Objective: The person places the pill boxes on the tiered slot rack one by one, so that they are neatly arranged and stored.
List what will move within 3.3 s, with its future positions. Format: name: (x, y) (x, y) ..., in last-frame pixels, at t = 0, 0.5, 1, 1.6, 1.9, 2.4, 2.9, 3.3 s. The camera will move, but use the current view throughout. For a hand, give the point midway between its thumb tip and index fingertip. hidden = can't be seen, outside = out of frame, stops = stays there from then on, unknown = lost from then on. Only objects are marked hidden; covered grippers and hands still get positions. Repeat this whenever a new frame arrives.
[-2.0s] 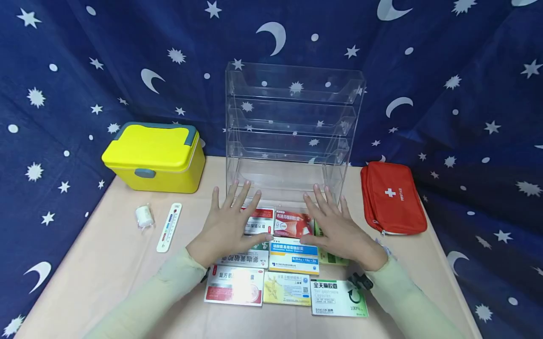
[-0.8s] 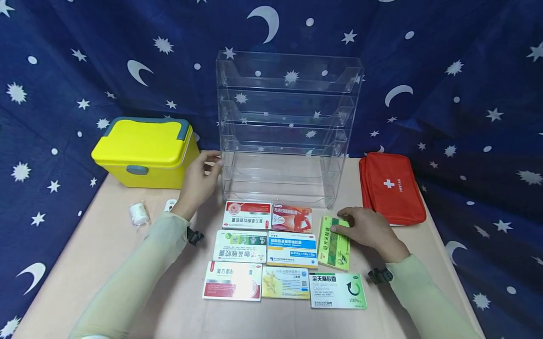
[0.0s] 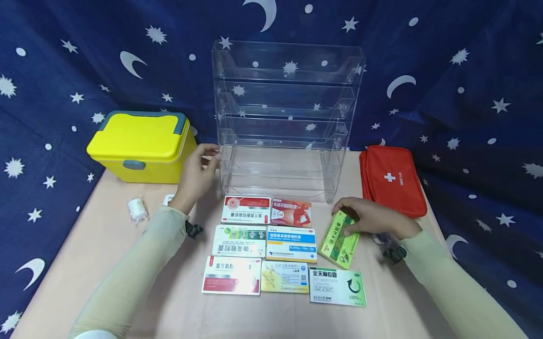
green pill box: (340, 239) (346, 234) (346, 234) (312, 170) (286, 129) (265, 67) (260, 47) (254, 47)
right hand: (344, 225) (365, 224) (368, 228) (340, 166) (317, 123) (297, 58) (291, 33) (283, 33)

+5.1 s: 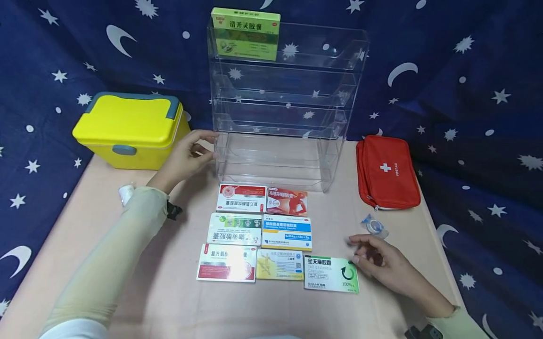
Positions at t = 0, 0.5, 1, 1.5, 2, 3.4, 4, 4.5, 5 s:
white and green pill box with arrow logo: (331, 274) (332, 274) (338, 260) (338, 254) (338, 232) (328, 15) (328, 27) (327, 39) (327, 45)
right hand: (357, 252) (356, 272) (365, 259) (366, 258) (369, 231) outside (364, 8) (359, 21) (365, 78)

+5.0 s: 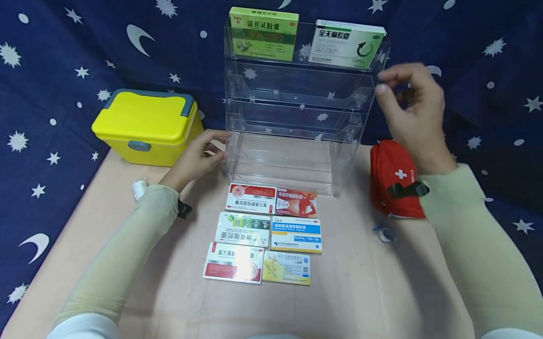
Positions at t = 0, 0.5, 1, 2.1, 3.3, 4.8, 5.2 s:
blue and white pill box: (296, 234) (296, 234) (297, 235) (293, 240) (290, 98) (260, 74) (261, 77)
right hand: (386, 80) (332, 223) (324, 234) (316, 238) (323, 95) (283, 68) (291, 80)

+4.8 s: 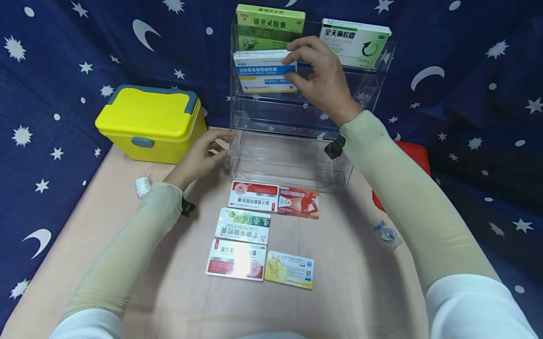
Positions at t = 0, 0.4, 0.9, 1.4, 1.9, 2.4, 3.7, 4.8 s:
red pill box: (299, 202) (299, 202) (298, 201) (300, 209) (301, 210) (302, 207) (336, 100) (341, 77)
right hand: (289, 66) (297, 79) (307, 206) (313, 225) (327, 206) (324, 207) (366, 96) (368, 61)

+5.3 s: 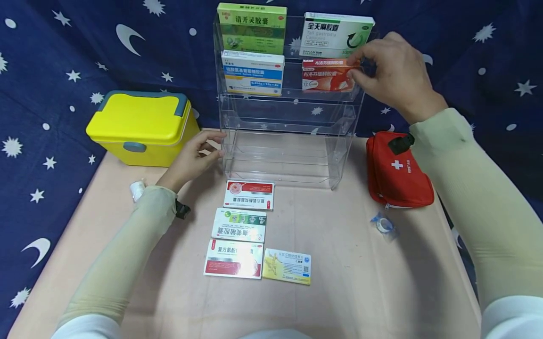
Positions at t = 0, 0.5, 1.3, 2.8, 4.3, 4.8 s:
yellow and white pill box: (287, 266) (287, 266) (288, 266) (292, 240) (250, 103) (248, 113)
right hand: (359, 62) (361, 73) (305, 259) (310, 236) (267, 96) (264, 107)

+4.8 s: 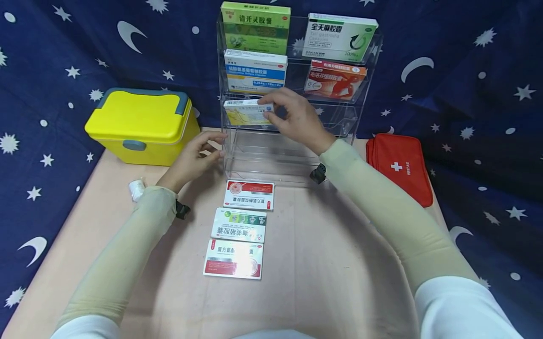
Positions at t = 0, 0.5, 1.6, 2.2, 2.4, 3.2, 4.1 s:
white and red pill box: (233, 258) (233, 258) (233, 259) (251, 266) (252, 265) (254, 260) (312, 118)
right hand: (266, 107) (274, 113) (263, 261) (278, 260) (277, 261) (278, 254) (342, 115)

